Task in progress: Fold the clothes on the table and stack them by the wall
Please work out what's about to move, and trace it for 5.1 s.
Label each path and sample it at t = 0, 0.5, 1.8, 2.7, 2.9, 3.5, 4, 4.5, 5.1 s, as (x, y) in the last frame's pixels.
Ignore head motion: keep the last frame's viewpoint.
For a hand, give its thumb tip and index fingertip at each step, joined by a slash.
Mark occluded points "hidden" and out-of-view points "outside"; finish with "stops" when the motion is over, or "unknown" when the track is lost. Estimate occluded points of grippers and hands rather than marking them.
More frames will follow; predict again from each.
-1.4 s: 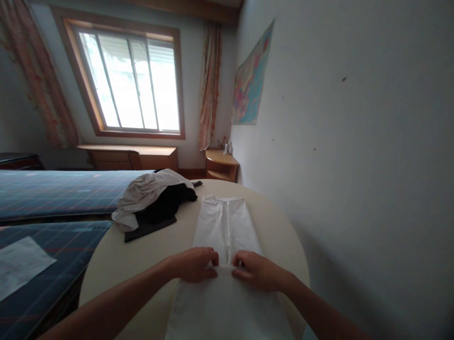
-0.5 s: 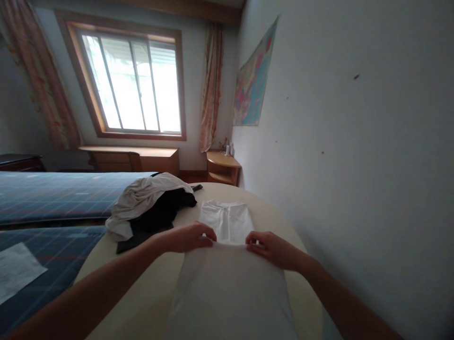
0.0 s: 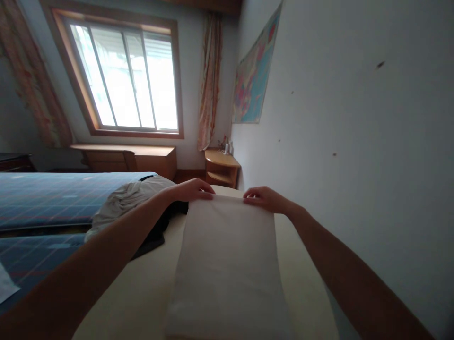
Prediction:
white T-shirt: (230, 263) (225, 256) (225, 285) (222, 286) (220, 283) (221, 292) (220, 283) (222, 282) (224, 282)
left hand: (213, 198)/(213, 198) (207, 208)/(211, 204) (218, 239)/(214, 225) (216, 237)/(214, 224) (206, 233)/(204, 221) (232, 266)/(231, 241) (204, 239)/(202, 227) (192, 231)/(191, 218) (194, 230)/(199, 227)
right hand: (244, 201)/(244, 201) (239, 208)/(235, 205) (222, 236)/(228, 223) (224, 234)/(230, 223) (227, 232)/(234, 222) (229, 231)/(234, 222) (233, 233)/(238, 222) (246, 230)/(248, 221) (249, 229)/(248, 221)

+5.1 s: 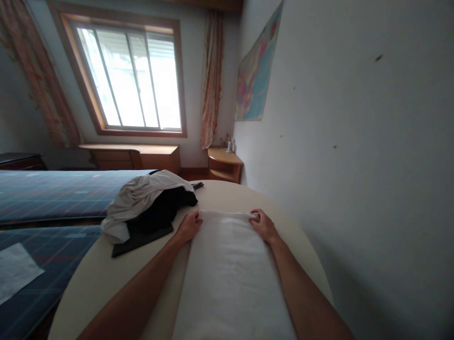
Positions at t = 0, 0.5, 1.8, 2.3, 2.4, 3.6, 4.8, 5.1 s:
white T-shirt: (230, 267) (229, 264) (230, 269) (233, 270) (233, 269) (229, 262) (231, 253) (232, 258)
left hand: (200, 220)/(205, 218) (200, 219)/(204, 211) (224, 258)/(225, 264) (208, 244)/(209, 258) (205, 241)/(206, 258) (191, 233)/(190, 222) (206, 201)/(207, 200) (204, 209)/(203, 206)
right hand: (252, 220)/(252, 212) (202, 289)/(192, 263) (231, 283)/(226, 263) (263, 263)/(260, 263) (268, 261)/(264, 263) (247, 218)/(245, 216) (255, 204)/(253, 202) (262, 210)/(258, 205)

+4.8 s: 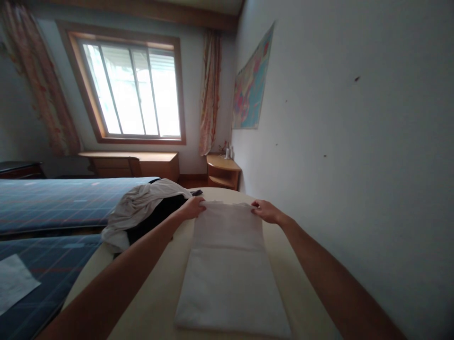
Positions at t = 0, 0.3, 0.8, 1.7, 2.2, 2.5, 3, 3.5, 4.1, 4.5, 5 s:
white T-shirt: (230, 261) (230, 269) (231, 302) (233, 302) (229, 295) (228, 297) (229, 296) (225, 297) (230, 294) (239, 282) (243, 265)
left hand: (205, 209)/(205, 208) (203, 217)/(202, 214) (193, 271)/(192, 264) (210, 279)/(213, 273) (218, 269)/(216, 248) (218, 269)/(216, 249) (212, 263)/(210, 245) (210, 261)/(205, 244) (200, 250)/(202, 240) (212, 262)/(216, 247) (203, 247)/(206, 238)
right hand: (253, 211)/(250, 209) (258, 217)/(255, 212) (275, 274)/(260, 261) (248, 285)/(251, 288) (225, 287)/(229, 255) (222, 288)/(228, 258) (216, 282)/(222, 253) (234, 267)/(241, 249) outside/(198, 304) (208, 321)/(201, 279) (218, 281)/(214, 260)

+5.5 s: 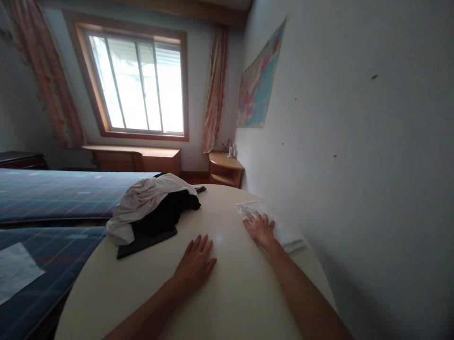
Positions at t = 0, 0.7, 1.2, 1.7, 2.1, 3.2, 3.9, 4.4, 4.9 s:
white T-shirt: (272, 228) (273, 217) (286, 225) stops
off-white T-shirt: (144, 198) (144, 198) (144, 198) (144, 198) (143, 199) (171, 212) (188, 232) (192, 234) (236, 251)
black garment: (167, 211) (167, 211) (167, 211) (167, 211) (167, 211) (146, 200) (158, 212) (152, 206) (162, 208)
left hand: (214, 260)/(212, 242) (213, 259)/(213, 242) (213, 259)/(212, 242) (177, 224)/(176, 210) (158, 220)/(151, 208) (171, 220)/(166, 204) (204, 242)/(209, 237) (181, 220)/(182, 206) (179, 217)/(167, 198)
right hand: (245, 220)/(248, 213) (249, 214)/(254, 207) (234, 240)/(240, 228) unknown

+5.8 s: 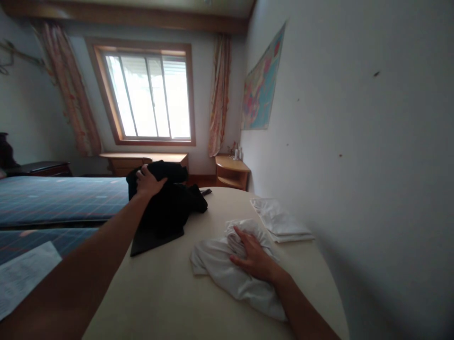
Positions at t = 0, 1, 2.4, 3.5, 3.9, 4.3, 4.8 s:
off-white T-shirt: (238, 264) (238, 260) (225, 238) (224, 242) (223, 247) (229, 236) (230, 239)
black garment: (163, 196) (168, 204) stops
left hand: (167, 179)/(148, 169) (217, 246)/(223, 234) (205, 232)/(206, 217) (203, 244)/(201, 227) (207, 244)/(207, 238) (194, 223)/(197, 221) (192, 217)/(192, 217)
right hand: (233, 259)/(234, 228) (246, 237)/(245, 225) (249, 234)/(251, 221) (263, 228)/(257, 224) (243, 243)/(241, 229) (261, 224)/(258, 224) (270, 225)/(264, 218)

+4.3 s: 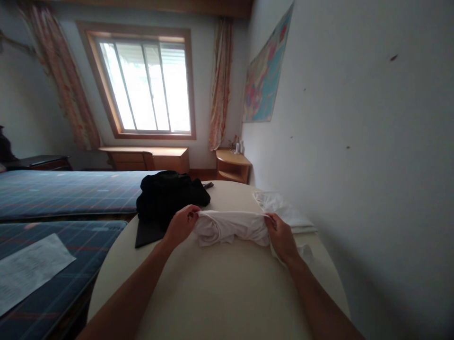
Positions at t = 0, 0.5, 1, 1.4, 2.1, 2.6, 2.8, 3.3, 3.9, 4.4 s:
off-white T-shirt: (233, 229) (235, 231) (241, 248) (251, 271) (244, 266) (245, 269) (245, 270) (212, 271) (217, 266) (218, 263)
left hand: (198, 215)/(201, 214) (195, 210)/(196, 209) (216, 237)/(215, 222) (225, 245)/(234, 245) (214, 228)/(215, 228) (213, 220)/(211, 226) (220, 254)/(224, 236) (198, 217)/(195, 217) (194, 213)/(189, 211) (182, 207)/(182, 206)
right hand: (265, 217)/(262, 216) (274, 218)/(268, 211) (244, 241)/(244, 239) (244, 250)/(231, 226) (249, 234)/(252, 233) (250, 251)/(246, 243) (247, 251)/(247, 250) (243, 255)/(246, 253) (257, 226)/(258, 228) (264, 228)/(266, 222)

